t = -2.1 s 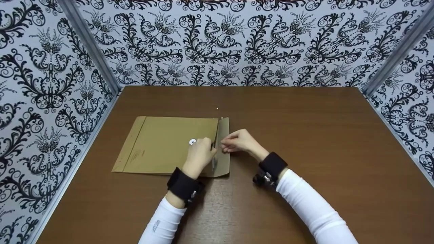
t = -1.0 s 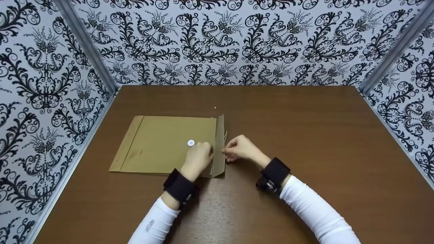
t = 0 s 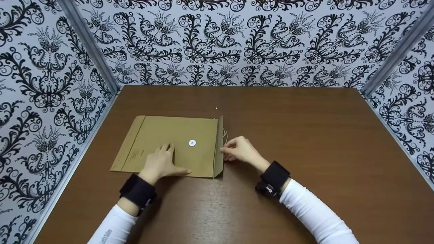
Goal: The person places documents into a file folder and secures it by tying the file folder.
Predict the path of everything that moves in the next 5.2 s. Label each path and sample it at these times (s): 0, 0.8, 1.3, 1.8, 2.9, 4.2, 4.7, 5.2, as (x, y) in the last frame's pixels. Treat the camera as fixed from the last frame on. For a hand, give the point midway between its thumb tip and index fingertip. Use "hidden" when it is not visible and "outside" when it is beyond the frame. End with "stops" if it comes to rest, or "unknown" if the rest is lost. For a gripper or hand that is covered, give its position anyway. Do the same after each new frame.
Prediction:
brown paper string-tie file folder: (170, 145) (168, 144) (167, 145) (168, 145) (168, 146) (173, 151) (190, 161) (209, 171)
left hand: (181, 160) (181, 160) (182, 160) (182, 160) (206, 133) (211, 131) (216, 132) (221, 135)
right hand: (222, 154) (211, 162) (211, 166) (210, 171) (211, 175) (220, 171) (236, 165) (253, 160)

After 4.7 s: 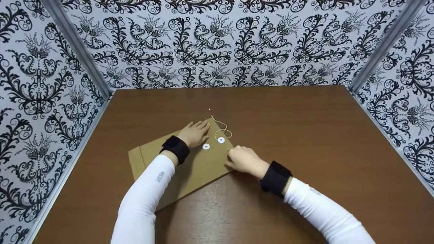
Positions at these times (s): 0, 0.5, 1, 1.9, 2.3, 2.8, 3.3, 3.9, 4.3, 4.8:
brown paper string-tie file folder: (184, 163) (204, 171) (225, 173) (240, 169) (244, 168) stops
left hand: (210, 132) (215, 135) (220, 139) unknown
right hand: (230, 164) (247, 158) (255, 149) (253, 138) (251, 141) stops

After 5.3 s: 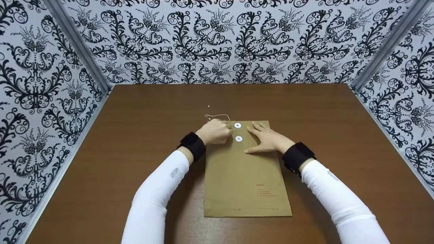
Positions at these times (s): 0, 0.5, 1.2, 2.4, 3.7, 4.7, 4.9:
left hand: (226, 136) (228, 141) (228, 153) (239, 176) (244, 168) (234, 142) (235, 142)

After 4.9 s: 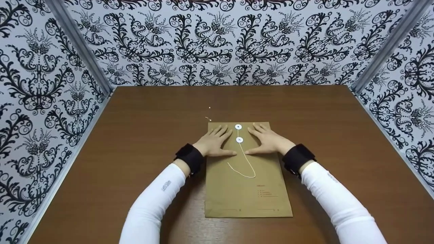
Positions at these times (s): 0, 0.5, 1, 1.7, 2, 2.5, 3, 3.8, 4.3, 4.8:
right hand: (249, 141) (251, 145) (256, 170) (257, 171) (257, 168) (259, 169) (266, 165) (273, 144) (269, 130) (263, 124)

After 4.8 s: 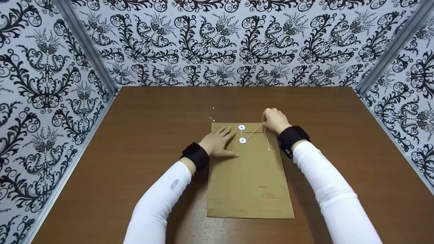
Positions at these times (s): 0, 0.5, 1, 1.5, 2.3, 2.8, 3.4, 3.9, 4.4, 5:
right hand: (266, 125) (255, 119) (244, 119) (239, 121) (245, 120) (252, 131) (257, 139) stops

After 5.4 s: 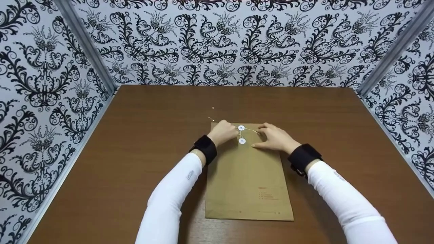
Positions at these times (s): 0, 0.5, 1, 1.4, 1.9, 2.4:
left hand: (232, 135) (226, 141) (227, 150) (229, 160) (236, 169) (241, 171)

